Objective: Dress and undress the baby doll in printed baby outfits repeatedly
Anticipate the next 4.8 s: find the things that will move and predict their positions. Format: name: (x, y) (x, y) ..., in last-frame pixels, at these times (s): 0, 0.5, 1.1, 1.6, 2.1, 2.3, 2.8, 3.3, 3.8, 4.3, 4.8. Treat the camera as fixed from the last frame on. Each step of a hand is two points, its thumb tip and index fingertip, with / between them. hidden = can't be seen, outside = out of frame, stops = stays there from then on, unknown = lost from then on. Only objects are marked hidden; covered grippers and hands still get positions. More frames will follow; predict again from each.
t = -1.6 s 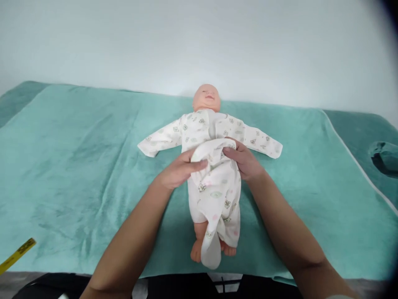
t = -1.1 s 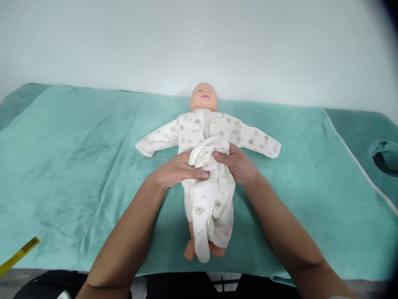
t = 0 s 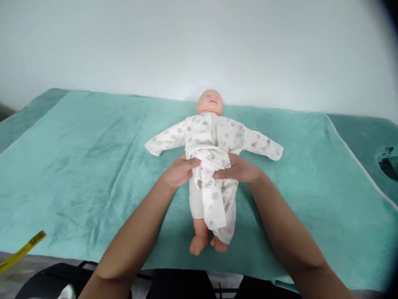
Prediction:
printed baby pants: (214, 187) (221, 217) (204, 234) (211, 234) (195, 219) (200, 224) (200, 224) (200, 224) (202, 225) (219, 201) (213, 209)
printed long-sleeved baby shirt: (213, 135) (213, 135) (213, 135) (213, 135) (213, 135) (212, 140) (210, 142) (214, 141) stops
baby doll: (210, 103) (210, 103) (215, 108) (217, 108) (213, 107) stops
left hand: (203, 161)/(207, 158) (222, 224)/(216, 202) (196, 245)/(191, 229) (187, 220)/(191, 208) (192, 157)/(183, 168) (196, 161)/(188, 162) (184, 150)/(178, 155) (185, 178)/(182, 173) (193, 168)/(184, 169) (200, 150)/(191, 150) (203, 155)/(200, 150)
right hand: (213, 180)/(205, 170) (216, 201)/(211, 189) (203, 215)/(204, 206) (212, 225)/(208, 203) (213, 184)/(220, 189) (217, 160)/(220, 165) (247, 148)/(247, 150) unknown

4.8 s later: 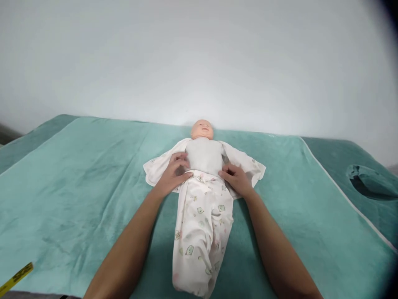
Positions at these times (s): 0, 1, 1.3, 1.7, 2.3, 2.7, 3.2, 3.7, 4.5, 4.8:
printed baby pants: (203, 228) (204, 215) (204, 218) (204, 218) (205, 216) (202, 217) (200, 204) stops
left hand: (194, 175)/(191, 170) (188, 159)/(187, 162) (185, 171)/(186, 173) (186, 180)/(183, 178) (184, 172)/(182, 168) (190, 168)/(187, 166) (185, 154)/(185, 155) (188, 155)/(188, 157) (186, 154)/(187, 154) (184, 167)/(187, 164)
right hand: (219, 174)/(226, 177) (217, 157)/(220, 159) (222, 171)/(223, 173) (221, 177)/(225, 174) unknown

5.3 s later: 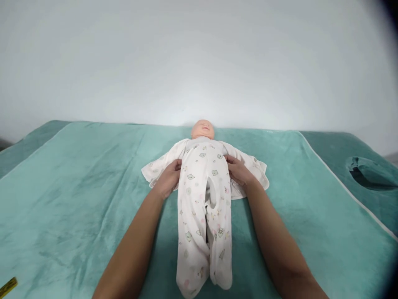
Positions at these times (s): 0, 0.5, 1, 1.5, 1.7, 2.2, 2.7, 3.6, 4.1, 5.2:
printed baby pants: (203, 208) (201, 210) (204, 210) (201, 207) (201, 207) (200, 209) (201, 207) outside (224, 296) (212, 208)
right hand: (219, 164)/(221, 164) (219, 161)/(222, 163) (222, 160)/(217, 159) (226, 156)/(221, 152) (223, 155)/(219, 152) (222, 154)/(222, 154) (224, 155)/(224, 155) outside/(227, 292) (244, 276)/(231, 263) unknown

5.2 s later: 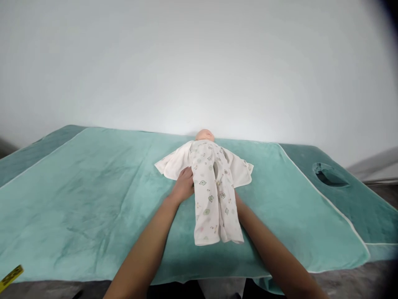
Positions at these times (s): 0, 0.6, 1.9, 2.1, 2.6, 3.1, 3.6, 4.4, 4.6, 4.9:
printed baby pants: (213, 189) (213, 191) (213, 211) stops
printed long-sleeved baby shirt: (205, 161) (205, 161) (204, 164) (203, 164) (209, 165) (210, 168) (206, 170) stops
left hand: (198, 182)/(203, 175) (189, 191)/(194, 189) (166, 174)/(164, 178) (166, 174)/(164, 178) (197, 165)/(196, 165) (203, 160)/(203, 164) (204, 143)/(206, 144) (205, 145)/(205, 145) (206, 141)/(206, 142) (206, 142)/(207, 143)

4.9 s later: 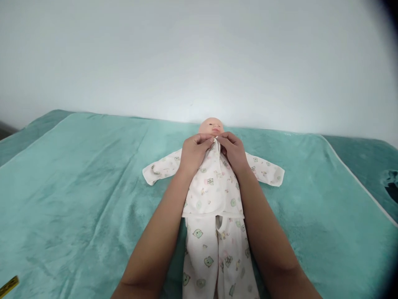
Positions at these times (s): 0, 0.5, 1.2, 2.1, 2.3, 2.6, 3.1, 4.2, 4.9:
left hand: (214, 140)/(215, 140) (214, 140)/(214, 140) (213, 139)/(212, 140) (210, 143)/(210, 137) (209, 142)/(206, 136) (209, 141)/(205, 137) (210, 143)/(203, 142) (206, 155)/(210, 155) (216, 153)/(216, 153)
right hand: (219, 138)/(219, 142) (218, 139)/(218, 143) (216, 144)/(216, 140) (214, 146)/(217, 139) (214, 146)/(216, 140) (214, 145)/(215, 140) (213, 145)/(214, 142) (207, 162)/(219, 162) (220, 150)/(222, 156)

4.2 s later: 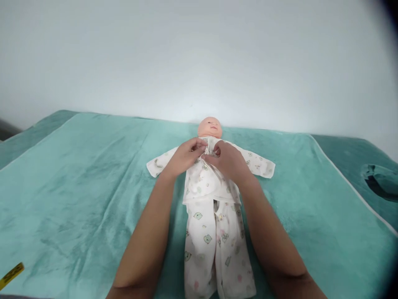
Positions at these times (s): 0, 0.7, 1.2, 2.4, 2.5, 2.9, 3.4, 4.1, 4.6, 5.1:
left hand: (206, 147)/(209, 148) (214, 146)/(214, 146) (215, 146)/(216, 146) (215, 146)/(215, 145) (215, 146)/(214, 145) (212, 146)/(214, 142) (210, 139)/(215, 137) (214, 140)/(216, 140) (212, 140)/(214, 141) (212, 139)/(212, 144)
right hand: (206, 154)/(217, 154) (218, 143)/(219, 149) (219, 142)/(220, 149) (215, 151)/(218, 148) (214, 151)/(218, 147) (214, 151)/(218, 146) (218, 141)/(217, 135) (215, 140)/(214, 140) stops

